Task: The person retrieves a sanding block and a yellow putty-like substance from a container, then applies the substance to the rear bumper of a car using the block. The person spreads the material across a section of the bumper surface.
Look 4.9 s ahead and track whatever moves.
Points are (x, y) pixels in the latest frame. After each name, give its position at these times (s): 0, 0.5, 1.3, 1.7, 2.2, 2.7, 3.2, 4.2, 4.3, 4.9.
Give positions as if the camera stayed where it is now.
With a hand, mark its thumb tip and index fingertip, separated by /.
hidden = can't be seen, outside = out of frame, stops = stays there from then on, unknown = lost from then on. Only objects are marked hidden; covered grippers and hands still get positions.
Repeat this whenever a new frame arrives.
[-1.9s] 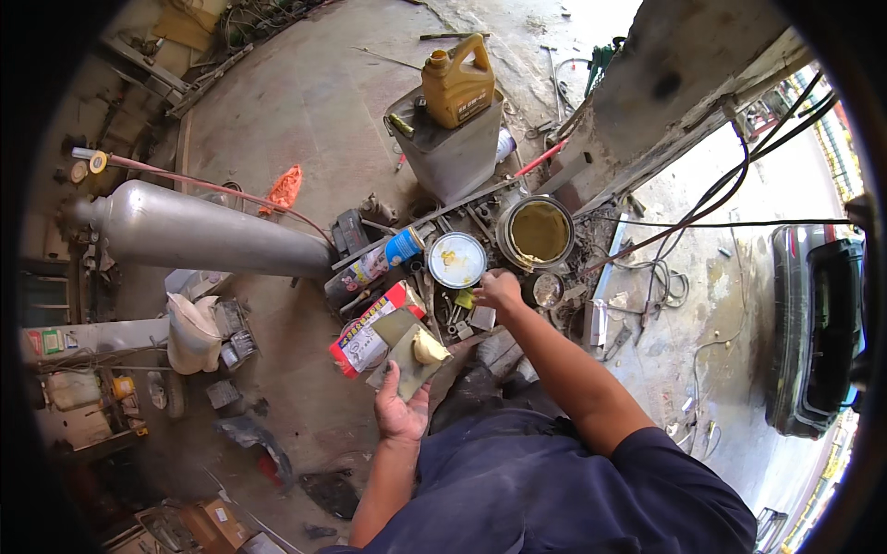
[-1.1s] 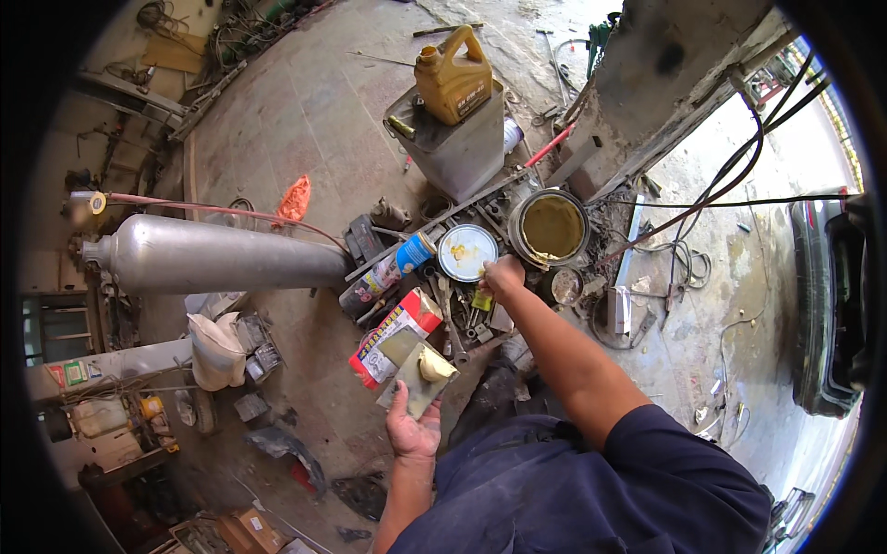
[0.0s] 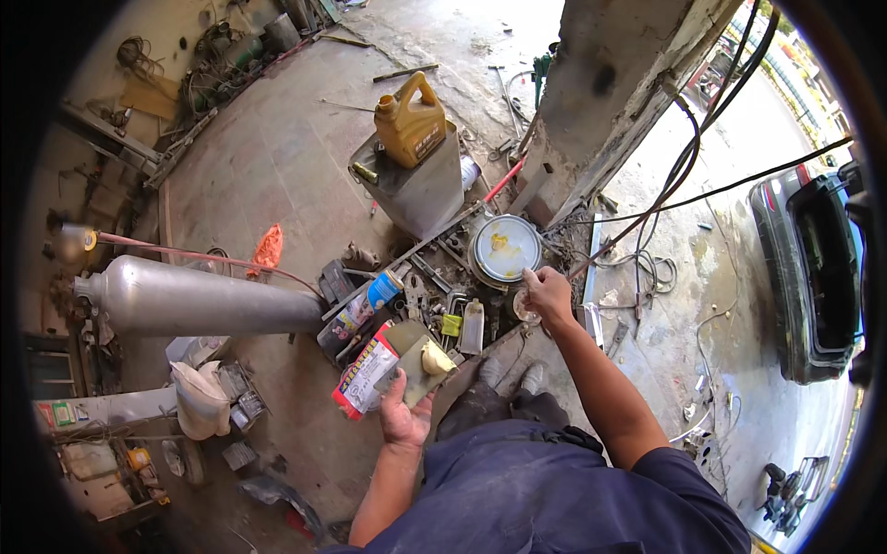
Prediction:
white hardener tube: (473, 327) (473, 327) (475, 340) (538, 355) (625, 375) (629, 379) (623, 368) (603, 374) (604, 374) (474, 326)
long metal mixing scraper: (421, 371) (402, 385) (396, 382) (448, 345) (534, 342) (558, 352) (555, 355) (546, 363) (545, 363) (435, 377)
square gray putty spreader: (405, 337) (383, 352) (377, 345) (442, 306) (544, 302) (573, 311) (574, 315) (564, 321) (563, 321) (424, 338)
yellow putty lump: (437, 359) (415, 371) (410, 367) (474, 334) (563, 337) (588, 349) (589, 352) (580, 360) (579, 360) (457, 365)
left hand: (397, 371)/(405, 354) (380, 386)/(385, 368) (374, 382)/(381, 367) (428, 342)/(438, 327) (520, 335)/(525, 323) (548, 343)/(556, 338) (552, 348)/(561, 340) (544, 355)/(558, 345) (542, 355)/(555, 344) (414, 378)/(422, 360)
right hand: (527, 271)/(531, 282) (512, 263)/(508, 243) (480, 339)/(482, 328) (527, 364)/(523, 338) (605, 379)/(607, 367) (613, 381)/(620, 380) (616, 362)/(605, 372) (603, 364)/(591, 378) (606, 365)/(591, 378) (486, 320)/(491, 308)

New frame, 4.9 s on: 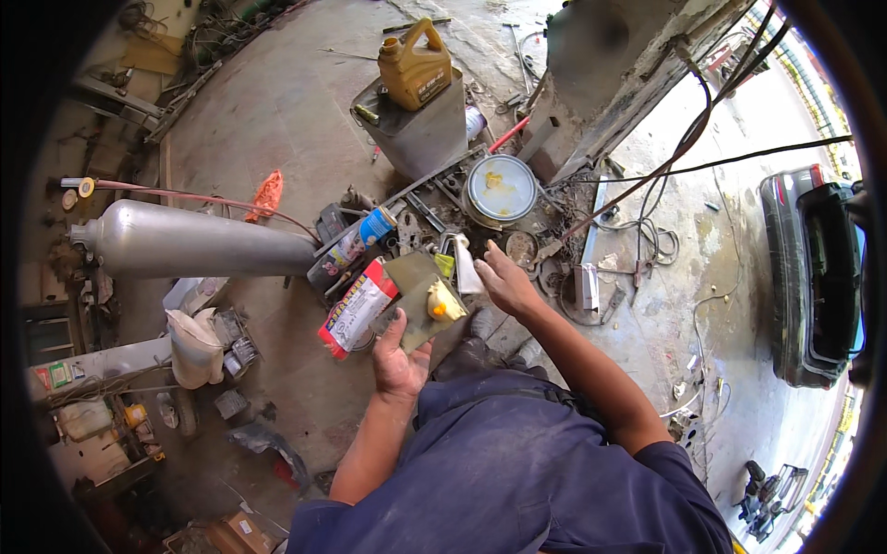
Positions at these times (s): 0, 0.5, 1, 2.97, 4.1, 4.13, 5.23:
white hardener tube: (466, 267) (438, 252) (438, 252) hidden hidden hidden hidden
long metal mixing scraper: (420, 313) (532, 313) (701, 355) (824, 340) (833, 338) stops
square gray putty spreader: (412, 271) (598, 294) (733, 386) (824, 365) (839, 359) stops
yellow putty lump: (443, 302) (561, 320) (714, 357) (823, 347) (834, 344) stops
left hand: (398, 312)/(408, 295) (526, 296)/(536, 287) (704, 342)/(705, 342) (827, 336)/(821, 340) (837, 324)/(833, 332) stops
right hand: (478, 261)/(485, 251) (619, 292)/(602, 285) (724, 400)/(740, 387) (817, 375)/(825, 364) (834, 364)/(843, 358) stops

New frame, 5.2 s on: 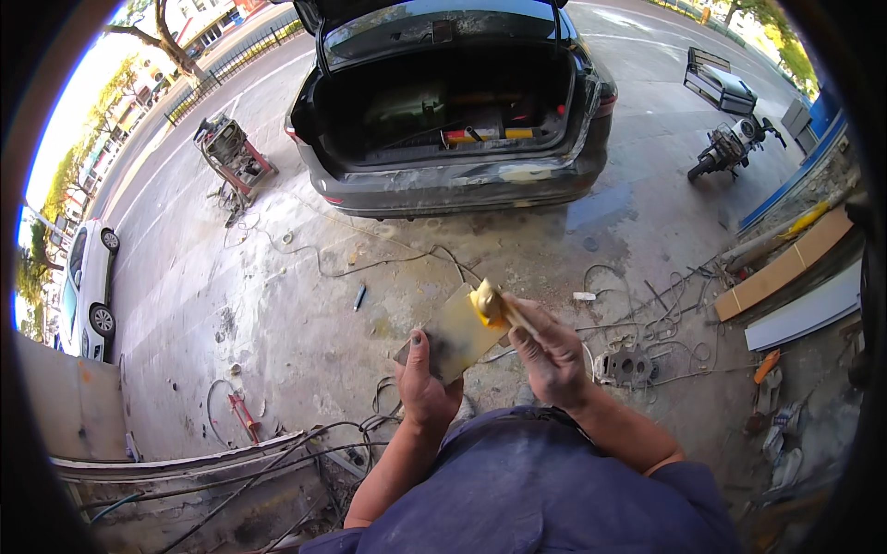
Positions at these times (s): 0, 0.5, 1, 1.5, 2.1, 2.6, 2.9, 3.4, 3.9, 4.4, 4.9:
long metal mixing scraper: (453, 334) (418, 313) (433, 312) (438, 327) (439, 319) (437, 308) (437, 318) (413, 320) (399, 295) (401, 300) (386, 233)
square gray putty spreader: (514, 313) (468, 345) (470, 342) (497, 304) (498, 303) (459, 329) (509, 281) (459, 302) (430, 313) (439, 279) (423, 258)
yellow putty lump: (486, 302) (438, 294) (453, 300) (468, 305) (489, 291) (496, 274) (500, 263) (437, 285) (419, 281) (421, 276) (401, 225)
left hand: (407, 333)/(434, 324) (383, 324)/(413, 306) (402, 330)/(423, 308) (400, 321)/(425, 313) (414, 335)/(426, 312) (413, 323)/(425, 302) (397, 321)/(423, 306) (379, 311)/(407, 301) (374, 308)/(398, 323) (362, 298)/(382, 290) (358, 240)/(385, 236)
right hand: (516, 332)/(508, 293) (484, 371)/(457, 354) (493, 359)/(474, 340) (515, 326)/(500, 299) (513, 310)/(499, 290) (485, 351)/(464, 328) (514, 305)/(507, 268) (465, 343)/(435, 324) (446, 345)/(416, 324) (447, 300)/(438, 268) (436, 288)/(408, 269)

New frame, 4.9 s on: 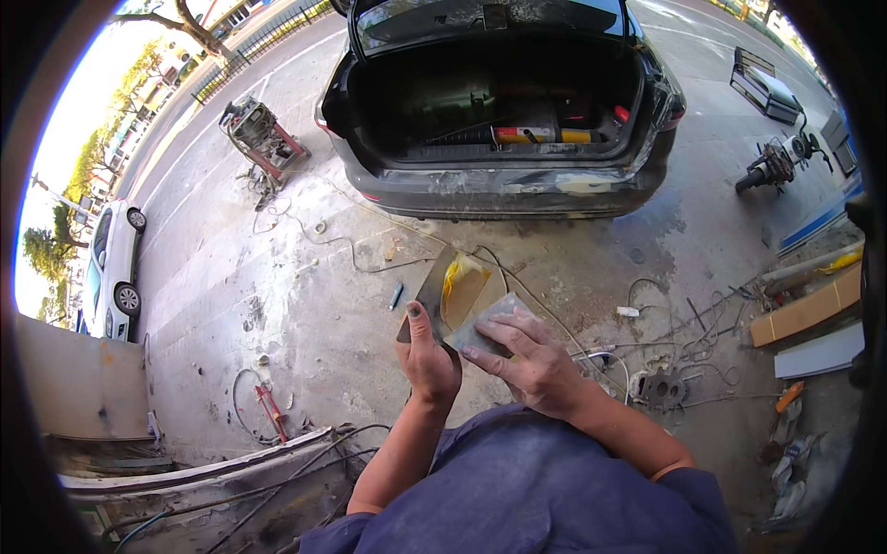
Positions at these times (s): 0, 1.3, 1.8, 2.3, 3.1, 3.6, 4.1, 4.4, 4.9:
long metal mixing scraper: (443, 292) (489, 209) (507, 211) (508, 228) (509, 215) (492, 208) (492, 224) (483, 223) (480, 224)
square gray putty spreader: (488, 327) (532, 209) (531, 218) (555, 194) (554, 202) (515, 244) (547, 206) (531, 207) (523, 218)
yellow putty lump: (462, 283) (509, 194) (519, 199) (529, 204) (544, 190) (529, 199) (515, 208) (505, 196) (512, 198)
left hand: (410, 303)/(441, 293) (457, 213)/(484, 207) (486, 224)/(493, 219) (469, 221)/(495, 218) (491, 226)/(492, 215) (470, 216)/(479, 212) (455, 220)/(482, 212) (456, 220)/(483, 214) (484, 222)/(486, 210)
right hand: (500, 360)/(471, 343) (535, 250)/(511, 223) (542, 253)/(527, 224) (566, 216)/(558, 182) (569, 203)/(555, 190) (542, 262)/(526, 233) (556, 227)/(546, 195) (535, 249)/(513, 225) (533, 245)/(513, 223)

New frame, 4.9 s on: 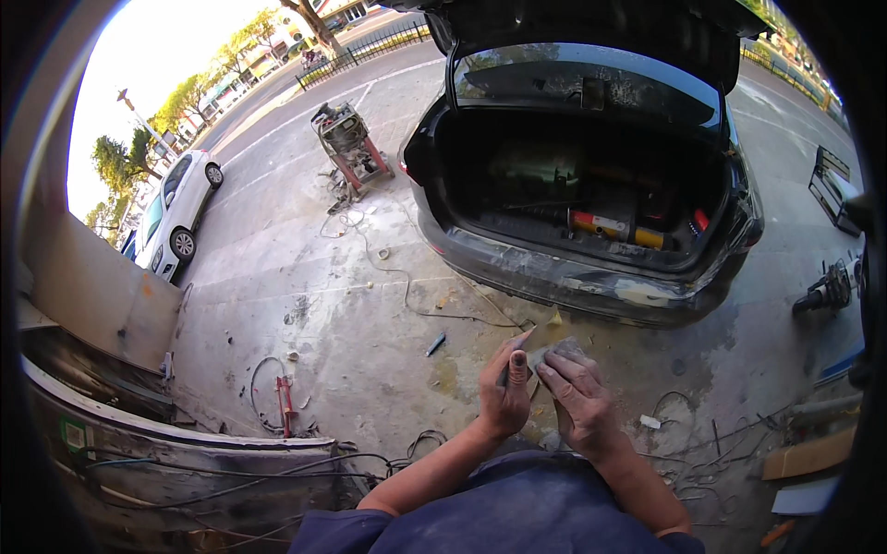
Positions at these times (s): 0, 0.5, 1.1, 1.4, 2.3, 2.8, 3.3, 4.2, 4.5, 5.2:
long metal mixing scraper: (516, 349) (532, 350) (536, 330) (549, 326) (529, 327) (553, 340) (535, 334) (551, 341) (543, 318) (548, 325)
square gray putty spreader: (557, 357) (587, 332) (589, 340) (561, 361) (556, 361) (586, 333) (617, 321) (588, 319) (573, 357) (596, 332)
yellow putty lump: (557, 326) (563, 329) (557, 319) (555, 320) (549, 323) (577, 334) (612, 307) hidden hidden (580, 308)
left hand: (519, 352)/(527, 333) (496, 339)/(523, 333) (511, 336)/(528, 329) (526, 341)/(537, 328) (494, 328)/(523, 321) (539, 354)/(544, 329) (495, 324)/(523, 321) (527, 335)/(541, 326) (513, 317)/(532, 328) (523, 320)/(550, 318)
right hand: (558, 385)/(545, 362) (590, 361)/(588, 328) (591, 366)/(589, 340) (564, 390)/(559, 363) (553, 395)/(539, 371) (590, 356)/(586, 331) (613, 347)/(618, 313) (595, 358)/(593, 332) (590, 376)/(584, 352) (586, 373)/(579, 344)

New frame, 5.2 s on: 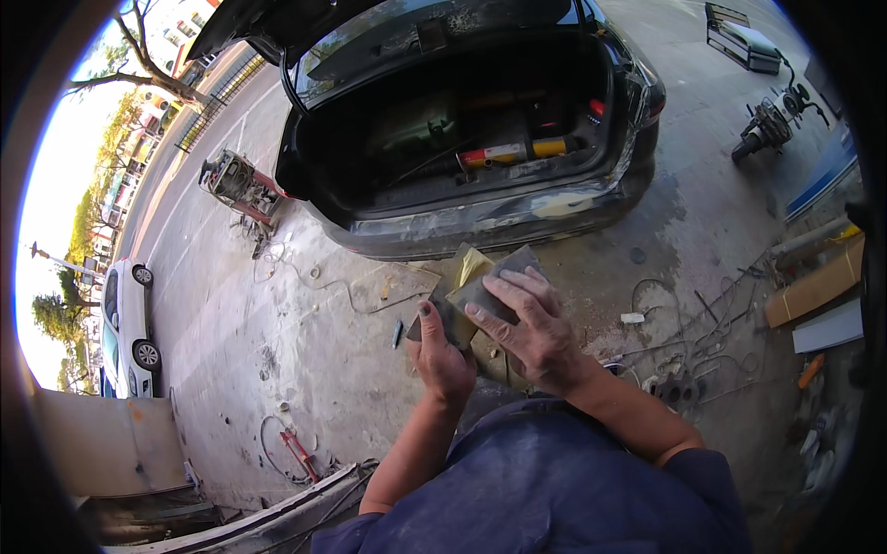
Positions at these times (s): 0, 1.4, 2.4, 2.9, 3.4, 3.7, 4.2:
square gray putty spreader: (495, 285) (493, 279) (527, 253) (497, 275) (476, 295) (504, 277) (490, 271)
yellow putty lump: (473, 265) (468, 268) (520, 244) (467, 263) (460, 275) (452, 290) (461, 285)
left hand: (415, 304)/(447, 287) (409, 313)/(441, 298) (411, 307)/(448, 298) (407, 305)/(439, 290) (421, 315)/(445, 310) (400, 312)/(430, 300) (399, 313)/(429, 295)
right hand: (504, 330)/(479, 307) (506, 319)/(483, 298) (539, 281)/(527, 246) (503, 318)/(478, 296) (493, 330)/(474, 306) (518, 301)/(503, 272) (502, 308)/(481, 283)

